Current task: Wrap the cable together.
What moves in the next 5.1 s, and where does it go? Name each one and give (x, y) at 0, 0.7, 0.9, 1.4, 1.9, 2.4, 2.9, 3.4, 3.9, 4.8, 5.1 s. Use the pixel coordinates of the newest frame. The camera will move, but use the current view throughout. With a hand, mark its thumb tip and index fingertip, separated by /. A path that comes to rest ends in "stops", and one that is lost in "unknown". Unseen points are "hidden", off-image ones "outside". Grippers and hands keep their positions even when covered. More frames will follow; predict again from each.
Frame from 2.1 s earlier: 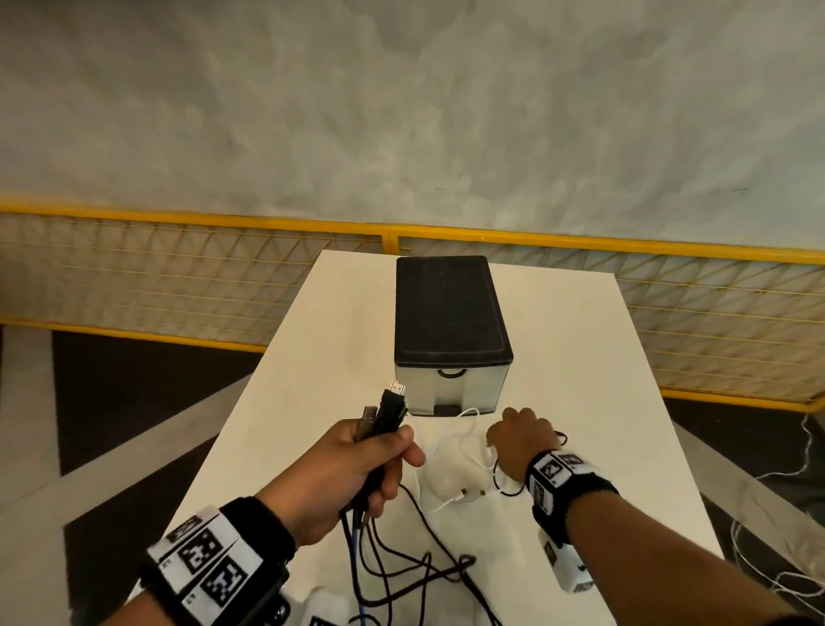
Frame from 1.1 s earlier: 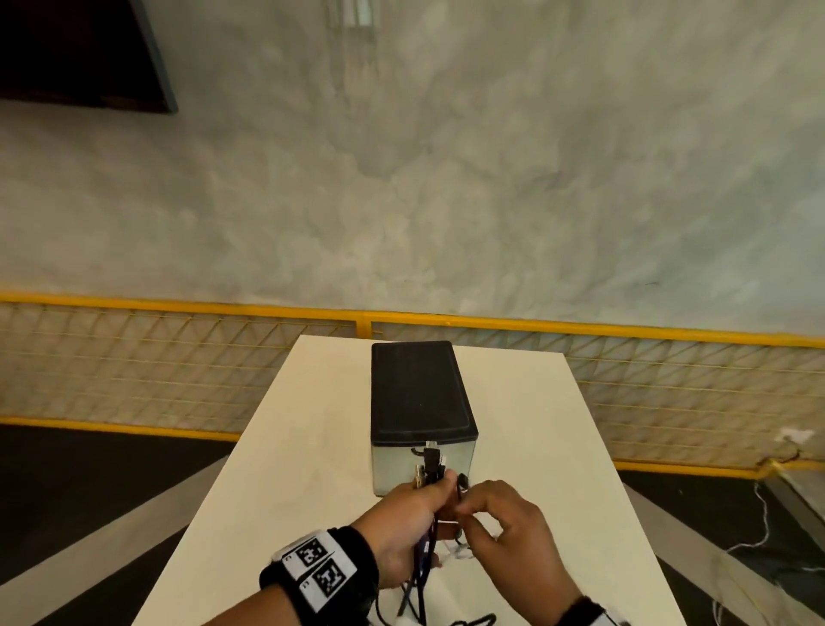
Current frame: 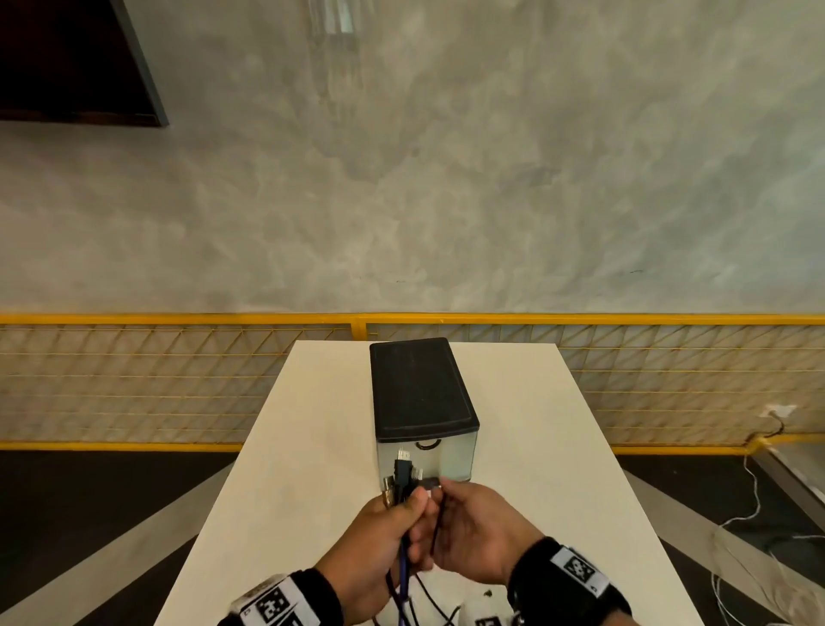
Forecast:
bundle of black, blue and white cables: (404, 536) (410, 510) (414, 528) (403, 554) (370, 581) (324, 593) (345, 600) (355, 563) (417, 506) (397, 522) (336, 557)
thin black cable: (436, 523) (431, 541) (447, 527) (424, 560) (414, 566) (405, 550) (418, 551) (418, 538) hidden hidden hidden
white cable: (448, 515) (448, 515) (448, 515) (448, 515) (448, 515) (448, 515) (483, 520) (478, 521) (479, 497) (444, 500) (457, 515)
left hand: (425, 491)/(430, 515) (447, 496)/(441, 488) (442, 515)/(439, 519) (434, 559)/(423, 559) (409, 564)/(394, 555) (345, 485)/(363, 508) (382, 527)/(398, 527) (382, 491)/(403, 516) (471, 441)/(482, 445) (431, 505)/(429, 537) (379, 577)/(358, 603)
right hand: (436, 482)/(434, 499) (419, 482)/(396, 485) (429, 471)/(416, 478) (427, 471)/(413, 475) (412, 507)/(403, 504) outside (513, 545)/(521, 534) (512, 508)/(498, 504) (472, 431)/(463, 428) (453, 497)/(443, 497) (479, 480)/(473, 476)

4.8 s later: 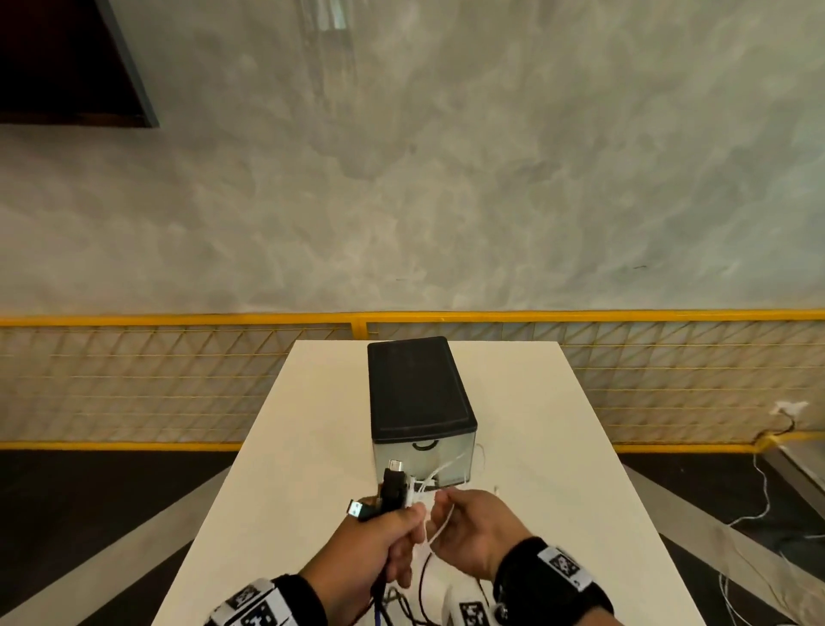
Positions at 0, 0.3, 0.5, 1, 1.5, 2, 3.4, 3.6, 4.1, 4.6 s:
bundle of black, blue and white cables: (387, 529) (325, 565) (342, 555) (383, 584) (313, 597) (407, 584) (335, 598) (347, 600) (369, 555) (409, 528)
white cable: (436, 506) (441, 522) (429, 501) (462, 530) (427, 554) outside outside outside hidden hidden
white cable: hidden hidden (530, 499) (522, 486) (522, 486) (522, 486) (522, 486) (522, 486) (477, 526) (457, 559)
left hand: (423, 511)/(420, 544) (369, 586)/(346, 612) (388, 486)/(385, 503) (431, 551)/(429, 566) (357, 554)/(323, 580) (443, 544)/(444, 529) (380, 492)/(370, 534) (402, 524)/(395, 530) (410, 485)/(427, 504) (457, 478)/(469, 488)
right hand: (448, 501)/(438, 502) (476, 483)/(468, 480) (450, 492)/(436, 490) (466, 487)/(454, 485) (472, 478)/(457, 481) (437, 517)/(405, 515) outside outside/(498, 624) (483, 568)/(479, 572) (451, 452)/(466, 457)

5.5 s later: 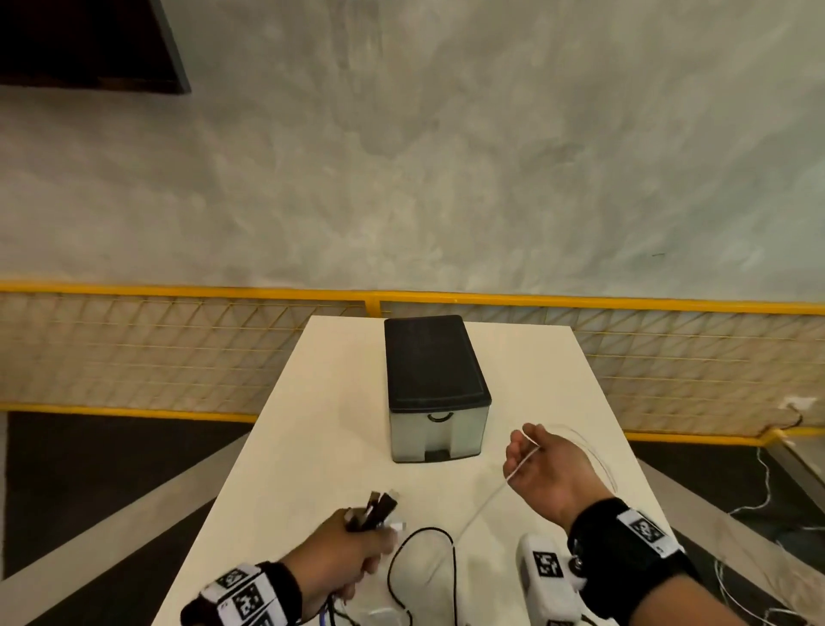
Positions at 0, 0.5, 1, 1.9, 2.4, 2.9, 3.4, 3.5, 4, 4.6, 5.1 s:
bundle of black, blue and white cables: (355, 549) (430, 523) (373, 571) outside (330, 564) (397, 526) (428, 475) (427, 449) (416, 452) (407, 437) (394, 486)
white cable: (505, 480) (460, 562) (487, 492) (482, 510) outside (443, 576) hidden hidden hidden hidden hidden
left hand: (403, 530)/(390, 545) (474, 502)/(476, 487) (415, 552)/(410, 542) outside (385, 506)/(370, 504) (456, 447)/(460, 472) (493, 388)/(492, 355) (466, 370)/(475, 348) (452, 367)/(482, 429) (416, 345)/(468, 367) (455, 419)/(480, 493)
right hand: (529, 430)/(524, 431) (462, 461)/(432, 462) (494, 439)/(480, 440) (512, 423)/(505, 421) (465, 560)/(461, 573) (451, 470)/(485, 439) (393, 489)/(380, 435) (416, 478)/(401, 470) (421, 503)/(401, 501) (426, 514)/(406, 504) (436, 519)/(424, 544)

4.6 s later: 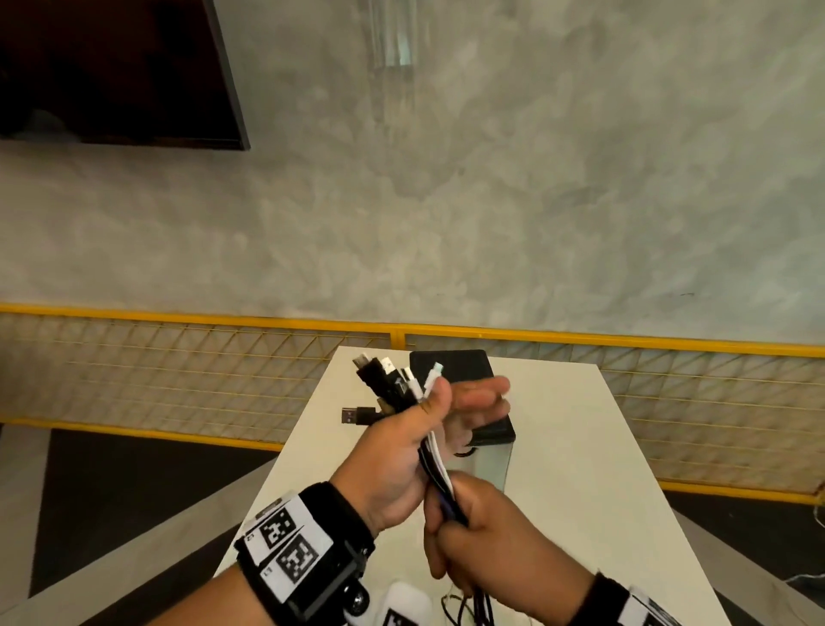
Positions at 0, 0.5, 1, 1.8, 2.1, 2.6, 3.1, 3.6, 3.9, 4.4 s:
bundle of black, blue and white cables: (434, 465) (420, 513) (461, 524) (432, 502) (447, 494) (432, 490) (408, 488) (442, 512) (430, 502) (418, 505)
left hand: (445, 377)/(493, 399) (481, 447)/(505, 520) (467, 532)/(459, 565) (449, 432)/(481, 460) (455, 450)/(480, 442) (409, 373)/(429, 392) (393, 353)/(407, 380) (453, 403)/(466, 431) (419, 374)/(435, 401) (425, 394)/(441, 425)
right hand: (451, 543)/(432, 531) (460, 553)/(448, 576) (466, 522)/(468, 532) (436, 486)/(425, 471) (449, 531)/(442, 492) (437, 601)/(425, 605) outside (417, 540)/(422, 483) (443, 606)/(432, 610) (508, 551)/(499, 480)

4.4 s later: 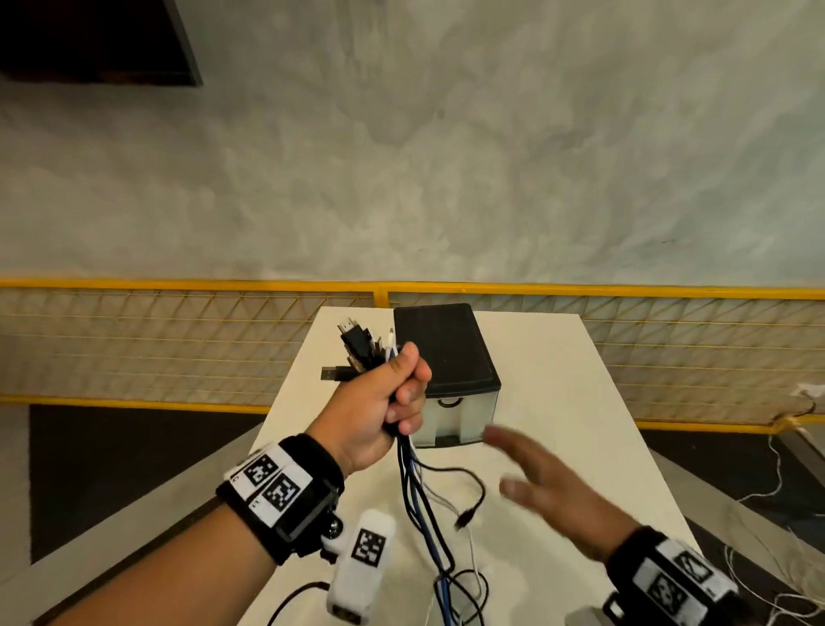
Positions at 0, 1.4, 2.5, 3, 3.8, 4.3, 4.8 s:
bundle of black, blue and white cables: (406, 452) (452, 429) (433, 420) (407, 415) (442, 441) (439, 422) (459, 503)
left hand: (410, 343)/(427, 374) (464, 439)/(452, 453) (442, 361)/(462, 363) (389, 315)/(410, 337) (458, 374)/(474, 398) (452, 342)/(469, 366) (497, 546)/(483, 569)
right hand: (497, 490)/(486, 425) (457, 429)/(442, 439) (407, 499)/(401, 468) (432, 551)/(432, 550) (427, 532)/(420, 491) (427, 549)/(435, 552) (474, 478)/(478, 482)

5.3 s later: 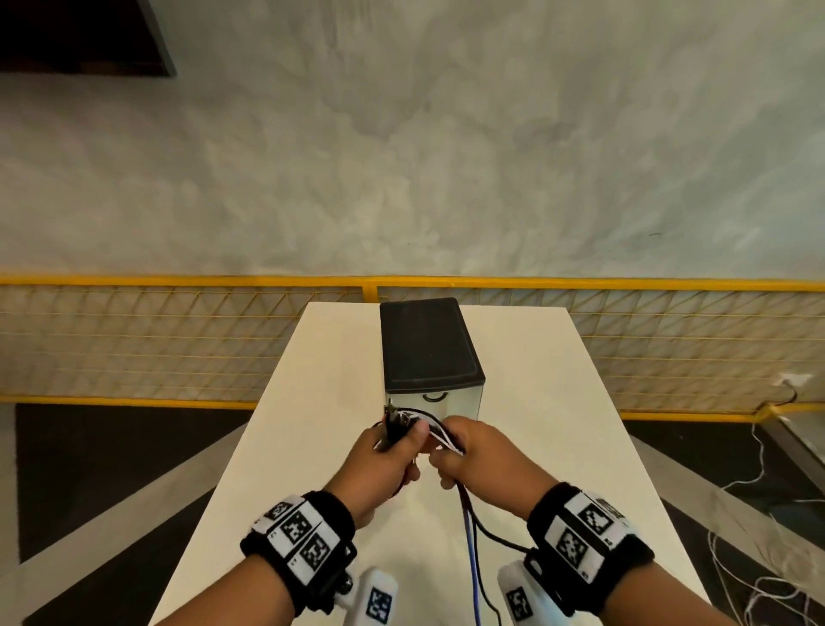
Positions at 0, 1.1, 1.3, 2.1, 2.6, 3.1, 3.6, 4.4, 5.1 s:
bundle of black, blue and white cables: (425, 432) (372, 390) (360, 382) (389, 407) (394, 413) (412, 462) (438, 458) (414, 404) (379, 373)
left hand: (423, 423)/(430, 437) (382, 355)/(393, 347) (365, 334)/(374, 335) (412, 382)/(420, 388) (400, 353)/(398, 385) (446, 471)/(426, 478) (451, 500)/(451, 455) (441, 382)/(439, 389) (403, 361)/(394, 354)
right hand: (433, 453)/(433, 452) (428, 500)/(423, 501) (445, 521)/(461, 560) (382, 465)/(396, 420) (396, 514)/(407, 504) (447, 487)/(463, 481) (452, 458)/(429, 455) (419, 440)/(399, 391) (439, 410)/(411, 460)

